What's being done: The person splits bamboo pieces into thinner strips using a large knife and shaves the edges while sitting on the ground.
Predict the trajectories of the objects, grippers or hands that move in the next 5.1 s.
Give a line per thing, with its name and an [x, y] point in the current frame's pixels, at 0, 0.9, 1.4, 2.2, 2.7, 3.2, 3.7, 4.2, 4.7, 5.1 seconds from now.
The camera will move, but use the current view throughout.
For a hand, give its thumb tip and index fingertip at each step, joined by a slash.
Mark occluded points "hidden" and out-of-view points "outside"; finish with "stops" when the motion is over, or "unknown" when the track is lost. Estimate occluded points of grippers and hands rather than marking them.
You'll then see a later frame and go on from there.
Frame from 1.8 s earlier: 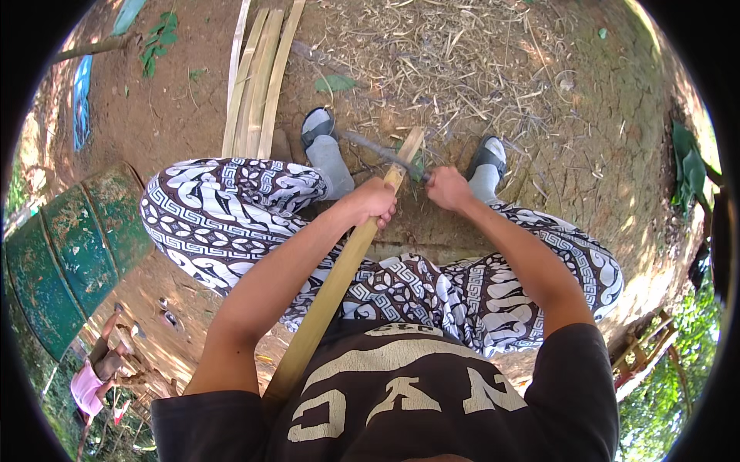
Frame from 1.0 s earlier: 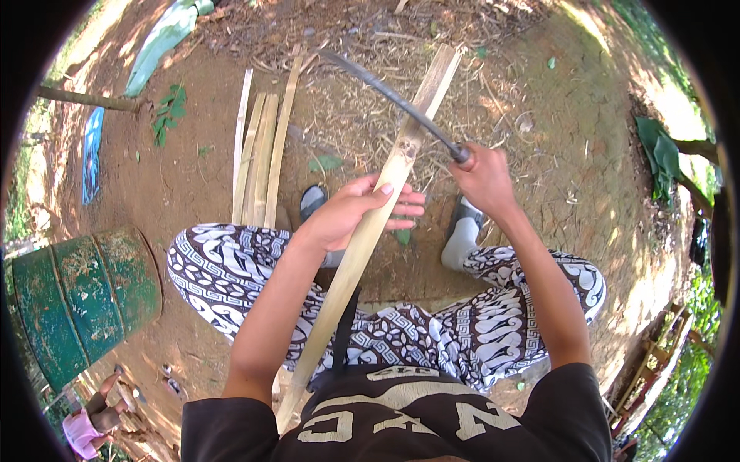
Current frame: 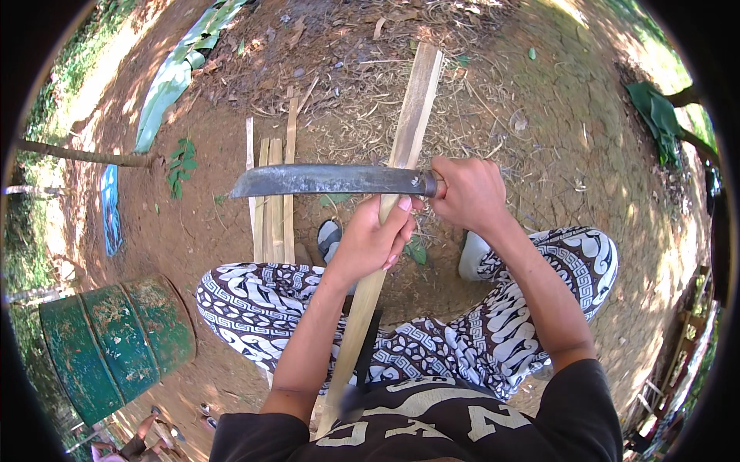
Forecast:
large steel machete: [349, 179] [367, 155] [350, 186] [369, 152] [355, 190] [390, 132] [356, 196] [362, 170] [341, 188] [347, 198]
wide bamboo strip: [376, 256] [371, 266] [374, 264] [368, 264] [372, 268] [362, 269] [366, 273] [363, 269] [366, 271] [370, 271]
left hand: [409, 197]/[417, 210] [400, 201]/[412, 206] [404, 206]/[413, 211] [395, 207]/[405, 209] [399, 213]/[408, 215] [385, 204]/[398, 204] [390, 215]/[398, 216] [389, 203]/[400, 206] [395, 207]/[399, 215] [403, 217]/[403, 212]
right hand: [438, 187]/[446, 181] [445, 187]/[444, 187] [434, 199]/[436, 192] [447, 180]/[451, 181] [434, 198]/[434, 191] [454, 173]/[458, 174] [435, 200]/[435, 193] [441, 188]/[444, 187] [426, 199]/[433, 195] [426, 200]/[432, 196]

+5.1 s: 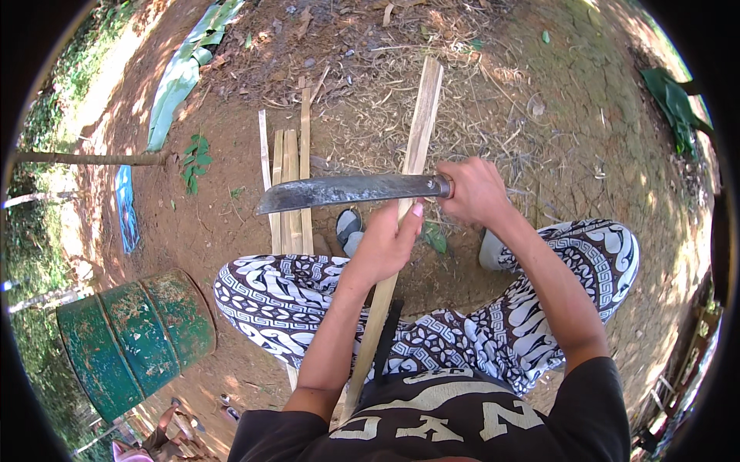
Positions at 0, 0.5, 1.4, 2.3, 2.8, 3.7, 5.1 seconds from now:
large steel machete: [364, 188] [447, 97] [380, 188] [362, 180] [462, 80] [371, 203] [468, 99]
wide bamboo strip: [390, 263] [377, 264] [388, 273] [387, 267] [386, 267] [384, 282] [376, 275]
left hand: [422, 207]/[422, 202] [404, 194]/[411, 194] [413, 208]/[410, 205] [413, 203]/[416, 198] [417, 204]/[427, 196] [413, 211]/[412, 217] [405, 201]/[409, 199]
right hand: [446, 190]/[451, 185] [482, 144]/[483, 144] [450, 188]/[450, 181] [442, 191]/[439, 185] [498, 129]/[498, 136] [447, 196]/[448, 191] [484, 140]/[485, 147]

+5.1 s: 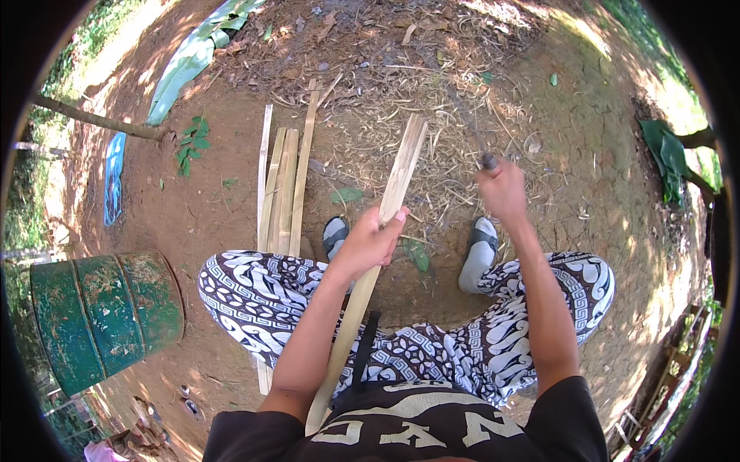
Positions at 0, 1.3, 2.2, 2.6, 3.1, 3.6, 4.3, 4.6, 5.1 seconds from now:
large steel machete: [478, 129] [356, 194] [395, 150] [356, 209] [377, 189] [365, 171] [473, 133] [347, 195] [416, 139]
left hand: [405, 215]/[408, 214] [411, 214]/[415, 221] [408, 208]/[414, 218] [407, 220]/[409, 222] [408, 216]/[415, 219] [393, 208]/[399, 210] [396, 204]/[401, 205] [404, 213]/[402, 216] [410, 228]/[409, 227]
right hand: [486, 169]/[485, 176] [427, 213]/[432, 210] [448, 194]/[451, 195] [436, 213]/[438, 208] [446, 195]/[445, 189] [439, 196]/[438, 197] [476, 163]/[475, 170] [424, 209]/[427, 208] [469, 172]/[469, 170]

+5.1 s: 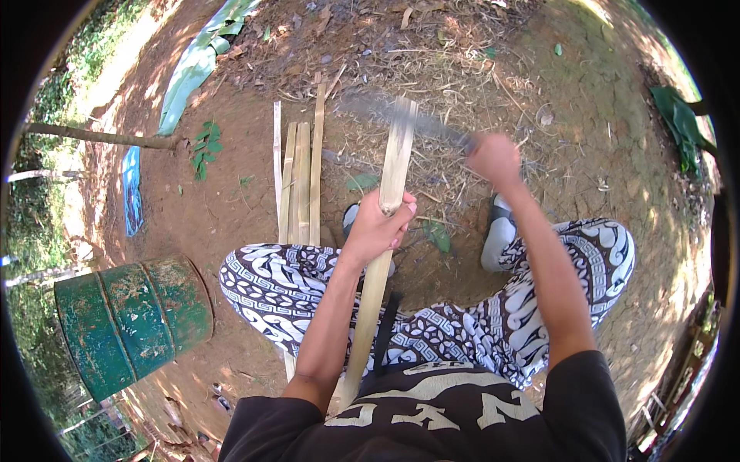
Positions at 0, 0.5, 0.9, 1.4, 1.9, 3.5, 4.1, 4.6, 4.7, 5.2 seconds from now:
large steel machete: [419, 122] [370, 143] [368, 166] [417, 155] [392, 152] [466, 111] [391, 168] [402, 109] [368, 151] [481, 105]
left hand: [418, 210]/[417, 209] [392, 166]/[406, 168] [401, 176]/[416, 188] [398, 177]/[409, 190] [383, 173]/[397, 179] [397, 188]/[404, 182] [413, 197]/[417, 192] [402, 188]/[414, 191] [408, 191]/[417, 192] [409, 196]/[415, 193]
right hand: [475, 149]/[476, 148] [449, 165]/[452, 164] [447, 181]/[450, 176] [475, 161]/[478, 153] [456, 176]/[458, 171] [475, 145]/[478, 147] [464, 170]/[465, 163] [465, 150]/[468, 153] [453, 164]/[456, 164] [504, 145]/[504, 143]

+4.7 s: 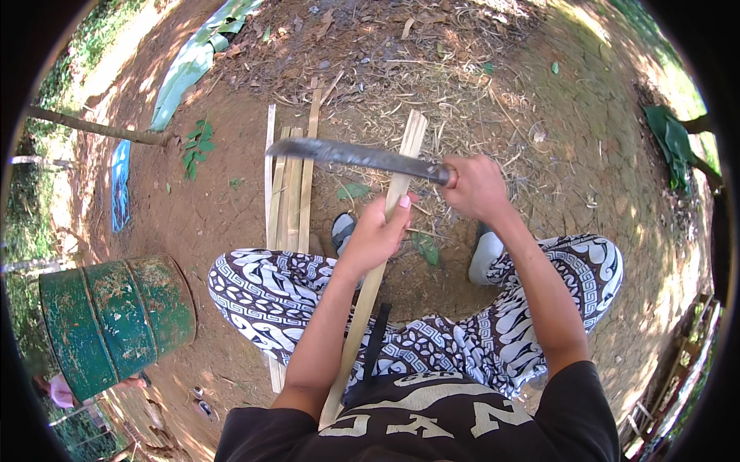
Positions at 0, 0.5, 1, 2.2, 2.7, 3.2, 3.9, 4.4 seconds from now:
large steel machete: [369, 158] [481, 119] [372, 162] [376, 179] [375, 170] [477, 111] [370, 172] [485, 113]
left hand: [407, 201]/[416, 203] [409, 206]/[413, 203] [411, 207]/[413, 197] [413, 211]/[416, 204] [418, 207]/[418, 199] [402, 206]/[407, 199] [410, 213]/[406, 204] [400, 213]/[398, 209]
right hand: [453, 177]/[455, 176] [502, 159]/[501, 158] [453, 183]/[455, 180] [455, 192]/[458, 184] [455, 184]/[459, 179] [492, 149]/[494, 159] [447, 192]/[449, 184] [500, 155]/[502, 157]

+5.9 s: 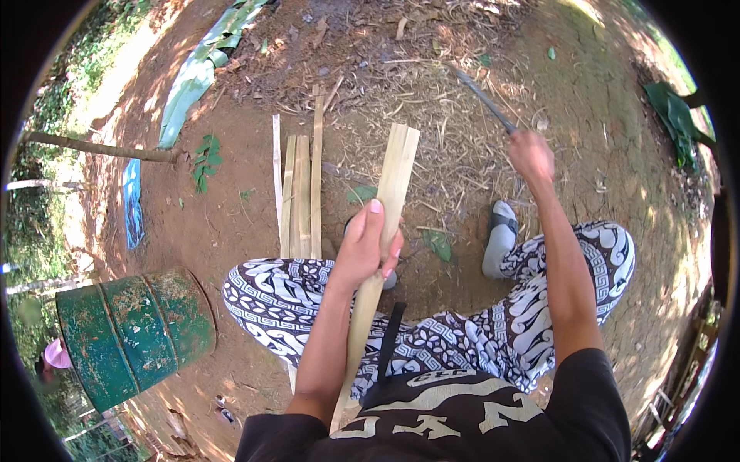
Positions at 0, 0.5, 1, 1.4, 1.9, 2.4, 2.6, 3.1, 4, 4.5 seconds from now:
large steel machete: [488, 103] [369, 177] [518, 91] [375, 155] [518, 115] [378, 161] [376, 169] [477, 108] [384, 159] [364, 211]
wide bamboo strip: [369, 291] [375, 287] [369, 287] [384, 287] [375, 287] [383, 281] [385, 284] [386, 291] [388, 279] [390, 278]
left hand: [372, 198]/[395, 219] [384, 193]/[408, 210] [377, 194]/[396, 209] [411, 206]/[420, 208] [396, 211]/[398, 220] [395, 197]/[416, 206] [399, 201]/[418, 210] [401, 210]/[416, 218] [406, 202]/[412, 203] [412, 219]/[420, 201]
right hand: [509, 142]/[511, 143] [453, 186]/[455, 181] [514, 140]/[516, 147] [455, 173]/[458, 173] [527, 152]/[528, 156] [457, 181]/[462, 179] [453, 191]/[456, 188] [499, 159]/[501, 158] [452, 191]/[467, 192] [449, 216]/[453, 208]

